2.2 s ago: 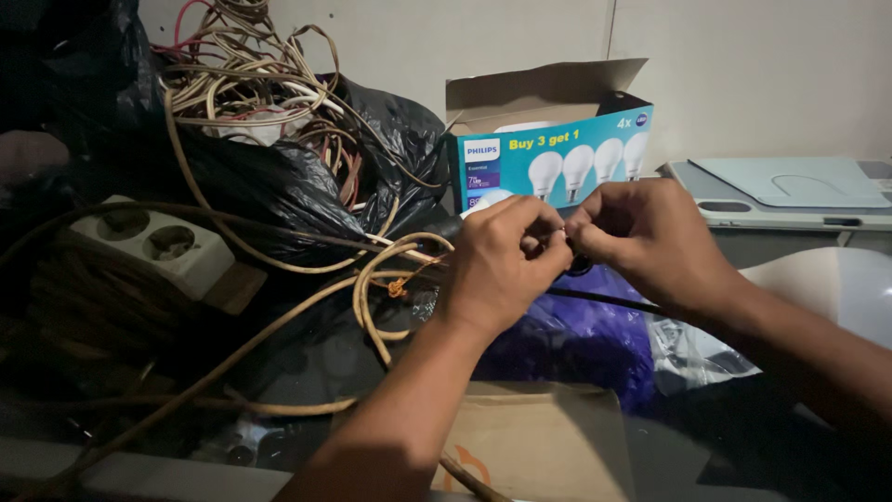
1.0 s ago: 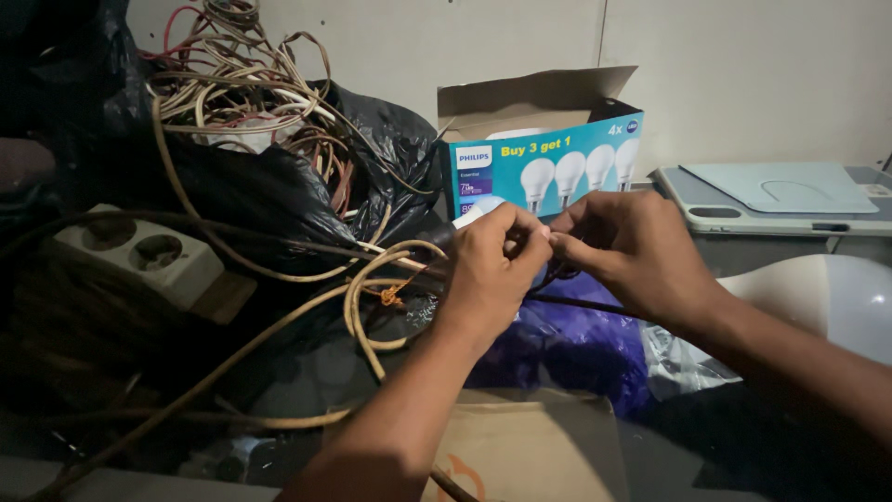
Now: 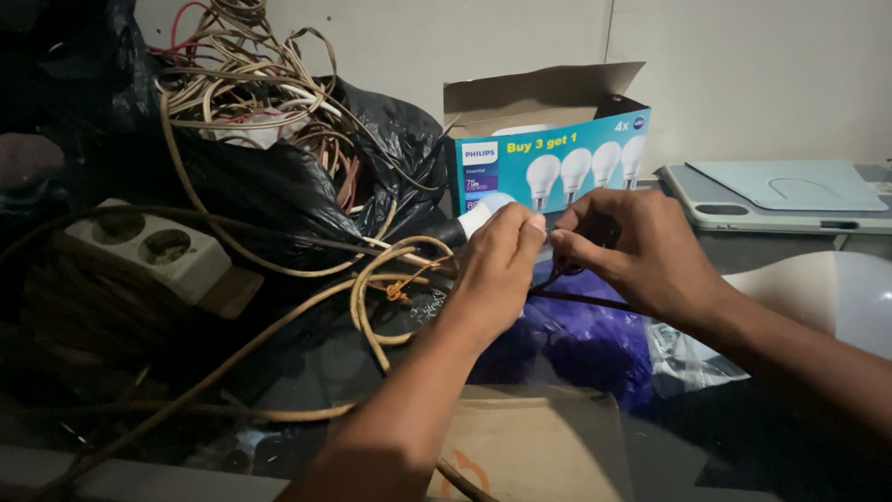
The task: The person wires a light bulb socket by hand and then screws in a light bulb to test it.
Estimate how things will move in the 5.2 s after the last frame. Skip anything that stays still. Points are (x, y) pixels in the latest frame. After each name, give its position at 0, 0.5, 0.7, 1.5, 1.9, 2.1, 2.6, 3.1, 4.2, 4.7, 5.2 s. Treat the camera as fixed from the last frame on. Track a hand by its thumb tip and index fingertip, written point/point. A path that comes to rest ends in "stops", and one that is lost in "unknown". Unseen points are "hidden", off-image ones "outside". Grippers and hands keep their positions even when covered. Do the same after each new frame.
black bulb socket: (569, 261) (571, 253) (569, 257) (569, 258) (556, 217) (550, 192) (557, 184) (537, 177) (537, 197) (532, 196) (538, 200)
black socket cap: hidden (518, 285) (519, 288) (513, 265) (510, 254) (506, 250) (516, 267) (508, 278) stops
left hand: (538, 220)/(535, 229) (520, 199)/(526, 200) (543, 211)/(547, 217) (562, 263)/(558, 249) (506, 198)/(505, 197) (516, 205)/(507, 193) (542, 220)/(544, 204) (530, 215)/(525, 175) (547, 244)/(541, 189) (546, 240)/(539, 186) (558, 231)/(554, 224)
right hand: (558, 237)/(567, 240) (569, 220)/(576, 212) (562, 229)/(561, 216) (607, 178)/(592, 191) (630, 171)/(630, 176) (605, 187)/(594, 197) (610, 188)/(609, 195) (605, 194)/(597, 200) (581, 203)/(580, 196) (574, 210)/(572, 211) (578, 208)/(577, 210)

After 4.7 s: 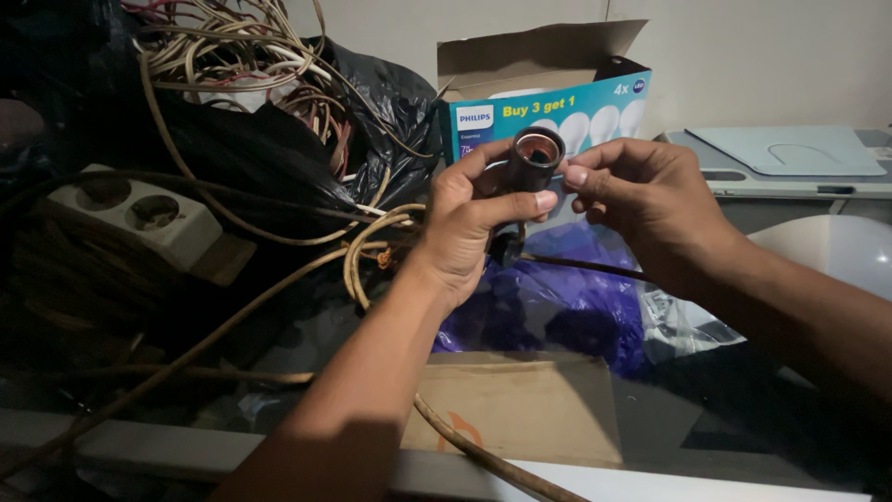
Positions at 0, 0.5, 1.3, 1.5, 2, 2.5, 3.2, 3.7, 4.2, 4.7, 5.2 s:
black bulb socket: (532, 159) (539, 163) (562, 174) (561, 177) (560, 177) (566, 209) (557, 226) (556, 221) (561, 224) stops
left hand: (546, 205)/(539, 149) (559, 195)/(555, 188) (550, 194)/(559, 162) (545, 189)/(544, 165) (524, 177)/(534, 163) (551, 192)/(545, 192) (560, 205)/(554, 204) (558, 199)/(556, 206) (554, 196)/(559, 192) (557, 198)/(557, 191) (553, 206)/(555, 191)
right hand: (575, 175)/(573, 176) (580, 172)/(578, 175) (594, 160)/(588, 173) (603, 165)/(589, 183) (597, 166)/(591, 177) (581, 170)/(575, 164) (575, 187)/(569, 186) (575, 187)/(566, 190) (574, 181)/(564, 189) (570, 187)/(566, 195) (566, 188)/(571, 194)

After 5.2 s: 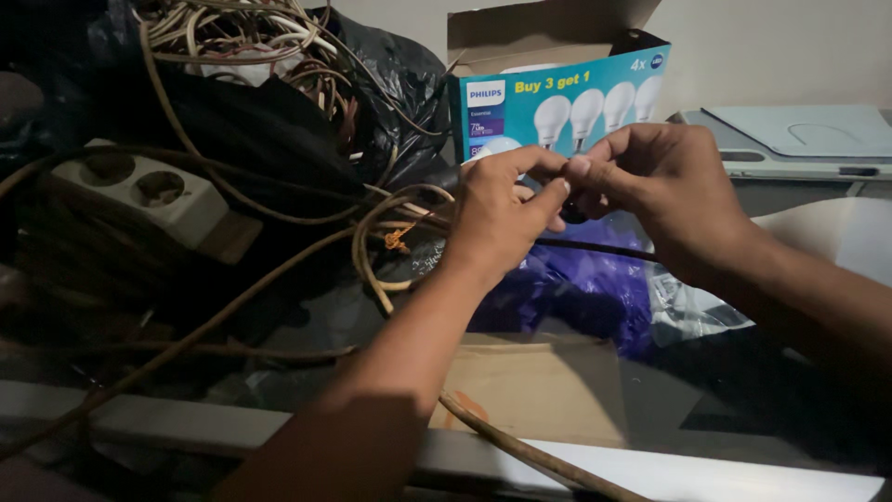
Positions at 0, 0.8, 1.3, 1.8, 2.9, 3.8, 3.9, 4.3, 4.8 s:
black bulb socket: (576, 208) (580, 209) (579, 198) (578, 193) (541, 156) (548, 169) (547, 171) (549, 174) (550, 178)
beige electrical cable: (361, 237) (358, 234) (356, 234) (357, 232) (357, 211) (366, 229) (363, 231) stops
left hand: (566, 186)/(568, 171) (571, 188)/(573, 172) (571, 179)/(570, 166) (561, 172)/(567, 158) (549, 131)/(542, 126) (547, 141)/(538, 140) (546, 145)/(540, 140) (546, 147)/(544, 137) (548, 151)/(551, 130)
right hand: (580, 167)/(585, 173) (579, 171)/(579, 176) (579, 157)/(578, 175) (573, 147)/(577, 160) (552, 117)/(557, 123) (552, 124)/(554, 129) (552, 123)/(555, 128) (550, 129)/(554, 134) (549, 131)/(551, 138)

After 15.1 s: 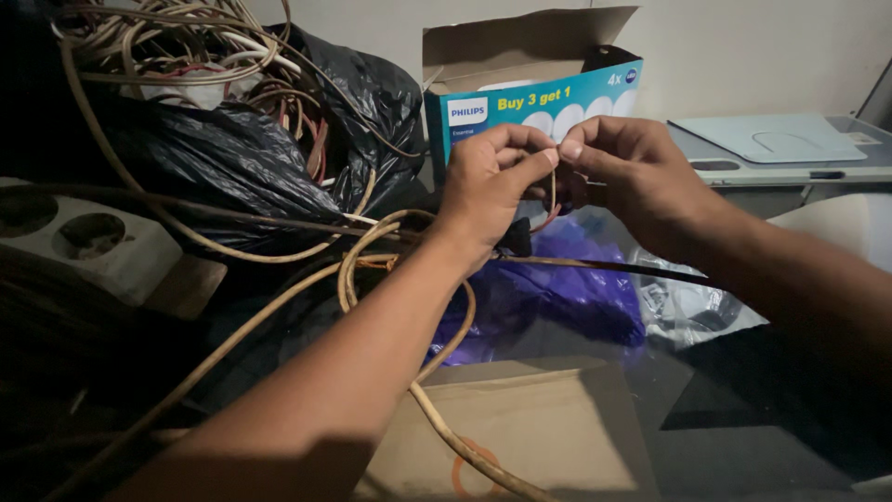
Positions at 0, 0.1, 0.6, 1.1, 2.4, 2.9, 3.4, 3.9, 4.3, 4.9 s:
black bulb socket: (563, 194) (563, 192) (565, 196) (563, 195) (559, 198) (559, 198) (562, 197) (562, 195) (561, 194) (544, 169)
left hand: (553, 155)/(551, 150) (551, 152)/(551, 150) (553, 155)/(549, 152) (556, 155)/(538, 138) (551, 160)/(546, 159) (549, 162)/(548, 157) (551, 162)/(546, 159) (551, 159)/(549, 159) (549, 158)/(545, 156) (502, 135)/(507, 124)
right hand: (568, 147)/(562, 160) (570, 146)/(564, 157) (568, 148)/(563, 159) (574, 148)/(566, 157) (569, 152)/(560, 161) (563, 155)/(556, 171) (564, 151)/(557, 161) (570, 154)/(564, 164) (565, 152)/(558, 166) (622, 69)/(631, 50)

